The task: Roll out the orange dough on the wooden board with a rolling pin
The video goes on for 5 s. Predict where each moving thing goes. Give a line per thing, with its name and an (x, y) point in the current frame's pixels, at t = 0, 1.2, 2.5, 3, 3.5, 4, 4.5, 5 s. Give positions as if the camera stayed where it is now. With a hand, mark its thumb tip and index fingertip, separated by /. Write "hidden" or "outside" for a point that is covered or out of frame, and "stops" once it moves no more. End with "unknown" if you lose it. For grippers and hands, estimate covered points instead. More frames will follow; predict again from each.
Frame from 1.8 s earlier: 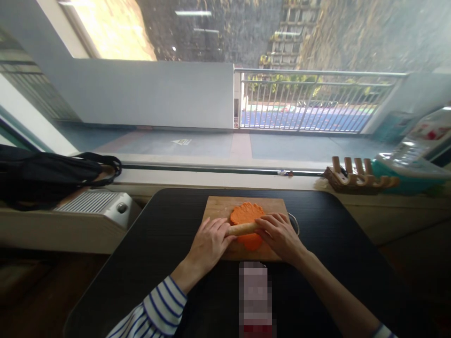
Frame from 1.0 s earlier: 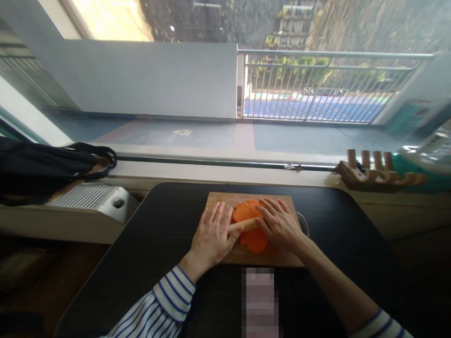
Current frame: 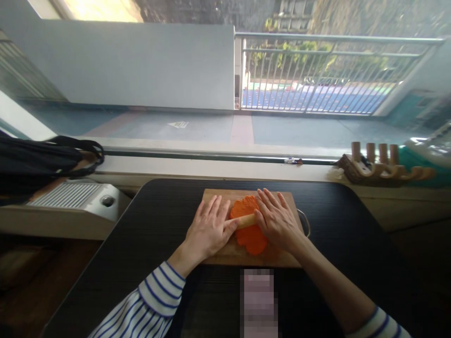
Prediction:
wooden rolling pin: (245, 222) (242, 208) (251, 235) (255, 243) (260, 227) (258, 222) (258, 215) (256, 223)
left hand: (237, 222)/(229, 202) (233, 189)/(225, 180) (246, 245)/(232, 217) (239, 248)/(239, 232) (249, 232)/(248, 221) (256, 223)/(250, 203) (256, 207)/(247, 191) (255, 221)/(247, 203)
right hand: (257, 212)/(255, 198) (254, 190)/(252, 182) (270, 243)/(264, 224) (278, 255)/(270, 242) (279, 221)/(274, 220) (276, 210)/(273, 204) (277, 198)/(272, 193) (272, 217)/(271, 205)

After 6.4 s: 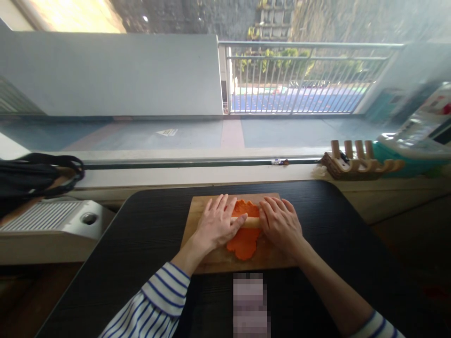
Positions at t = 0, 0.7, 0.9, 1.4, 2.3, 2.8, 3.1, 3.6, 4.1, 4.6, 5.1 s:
wooden rolling pin: (247, 223) (248, 215) (247, 212) (245, 206) (247, 209) (245, 205) (251, 212) (251, 220) (244, 217) (241, 211) (236, 198)
left hand: (245, 217)/(235, 199) (242, 202)/(234, 189) (241, 198)/(233, 188) (240, 194)/(233, 185) (244, 201)/(236, 188) (241, 195)/(235, 185) (247, 208)/(240, 194) (241, 227)/(240, 218) (238, 226)/(230, 218) (225, 216)/(216, 202) (220, 219)/(216, 214)
right hand: (263, 210)/(259, 205) (261, 197)/(257, 192) (259, 193)/(256, 189) (251, 181)/(251, 180) (256, 187)/(254, 184) (252, 181)/(251, 181) (259, 195)/(255, 195) (266, 224)/(263, 214) (257, 214)/(251, 206) (258, 215)/(258, 209) (254, 208)/(254, 204)

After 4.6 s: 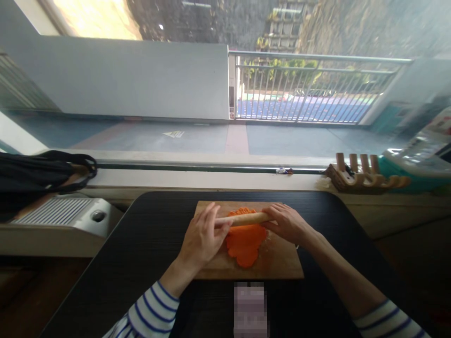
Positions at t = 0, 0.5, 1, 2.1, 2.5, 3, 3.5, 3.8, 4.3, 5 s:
wooden rolling pin: (245, 219) (241, 205) (246, 207) (248, 200) (253, 198) (250, 199) (251, 196) (249, 201) (248, 217) (248, 209)
orange dough: (245, 237) (245, 237) (243, 234) (242, 228) (244, 228) (245, 225) (245, 226) (242, 229) stops
left hand: (230, 223)/(221, 208) (225, 225)/(221, 220) (228, 217)/(224, 212) (224, 224)/(220, 217) (246, 239)/(243, 217) (257, 241)/(253, 218) (258, 240)/(253, 216) (231, 208)/(229, 208) (233, 208)/(226, 197) (235, 192)/(231, 187)
right hand: (262, 223)/(262, 217) (258, 216)/(258, 212) (263, 221)/(263, 218) (262, 212)/(262, 214) (265, 210)/(263, 213) (263, 211)/(263, 218) (265, 209)/(262, 215) (265, 215)/(263, 210) (261, 221)/(262, 210) (263, 198)/(259, 200)

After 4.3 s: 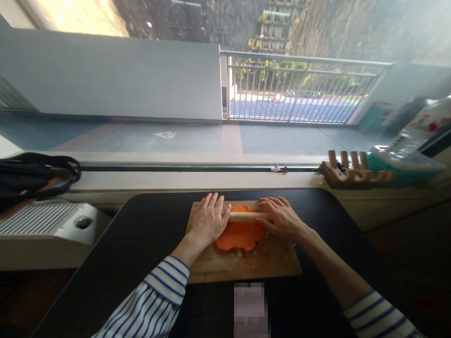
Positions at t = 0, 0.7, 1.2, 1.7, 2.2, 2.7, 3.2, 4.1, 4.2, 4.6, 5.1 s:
wooden rolling pin: (245, 217) (244, 209) (244, 210) (243, 217) (241, 226) (241, 232) (240, 236) (234, 223) (235, 220) (236, 230) (233, 224)
left hand: (230, 208)/(222, 198) (231, 192)/(227, 187) (230, 194)/(229, 192) (228, 206)/(226, 198) (227, 228)/(225, 213) (224, 241)/(226, 224) (222, 244)/(225, 232) (225, 225)/(216, 210) (224, 222)/(215, 208) (232, 244)/(222, 220) (225, 228)/(216, 211)
right hand: (258, 220)/(258, 209) (259, 197)/(256, 199) (259, 200)/(255, 196) (260, 214)/(254, 206) (260, 233)/(253, 221) (263, 236)/(255, 226) (264, 238)/(255, 230) (242, 201)/(238, 197) (242, 197)/(238, 197) (249, 213)/(245, 204) (242, 201)/(237, 194)

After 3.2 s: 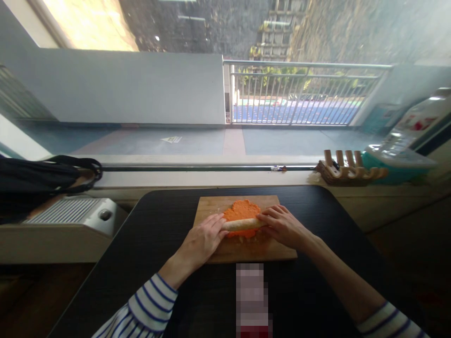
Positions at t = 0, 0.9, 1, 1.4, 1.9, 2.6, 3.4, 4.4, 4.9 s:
wooden rolling pin: (242, 224) (237, 215) (237, 212) (238, 220) (235, 215) (234, 211) (232, 207) (232, 210) (232, 207)
left hand: (226, 231)/(229, 221) (228, 215)/(220, 203) (228, 212)/(220, 201) (234, 231)/(226, 211) (229, 218)/(220, 204) (224, 209)/(217, 199) (218, 204)/(214, 196) (232, 217)/(217, 197) (226, 209)/(216, 198)
right hand: (263, 226)/(255, 220) (244, 195)/(240, 192) (244, 192)/(240, 192) (250, 205)/(246, 198) (244, 195)/(239, 189) (241, 189)/(236, 186) (235, 183)/(233, 181) (240, 186)/(238, 184) (239, 182)/(238, 183)

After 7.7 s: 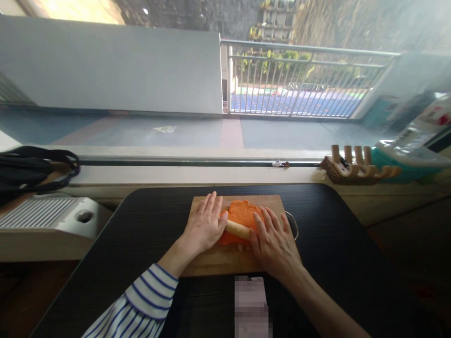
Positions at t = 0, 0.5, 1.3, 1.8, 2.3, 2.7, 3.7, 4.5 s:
wooden rolling pin: (238, 230) (243, 220) (242, 223) (244, 220) (243, 225) (245, 218) (243, 215) (245, 211)
left hand: (226, 214)/(220, 198) (232, 197)/(227, 188) (229, 204)/(224, 192) (232, 198)/(227, 189) (230, 206)/(224, 193) (236, 194)/(231, 185) (234, 200)/(229, 189) (237, 191)/(232, 186)
right hand: (252, 230)/(254, 214) (261, 208)/(259, 197) (259, 217)/(258, 204) (262, 210)/(259, 198) (260, 218)/(258, 206) (263, 204)/(261, 192) (257, 211)/(256, 199) (258, 200)/(256, 194)

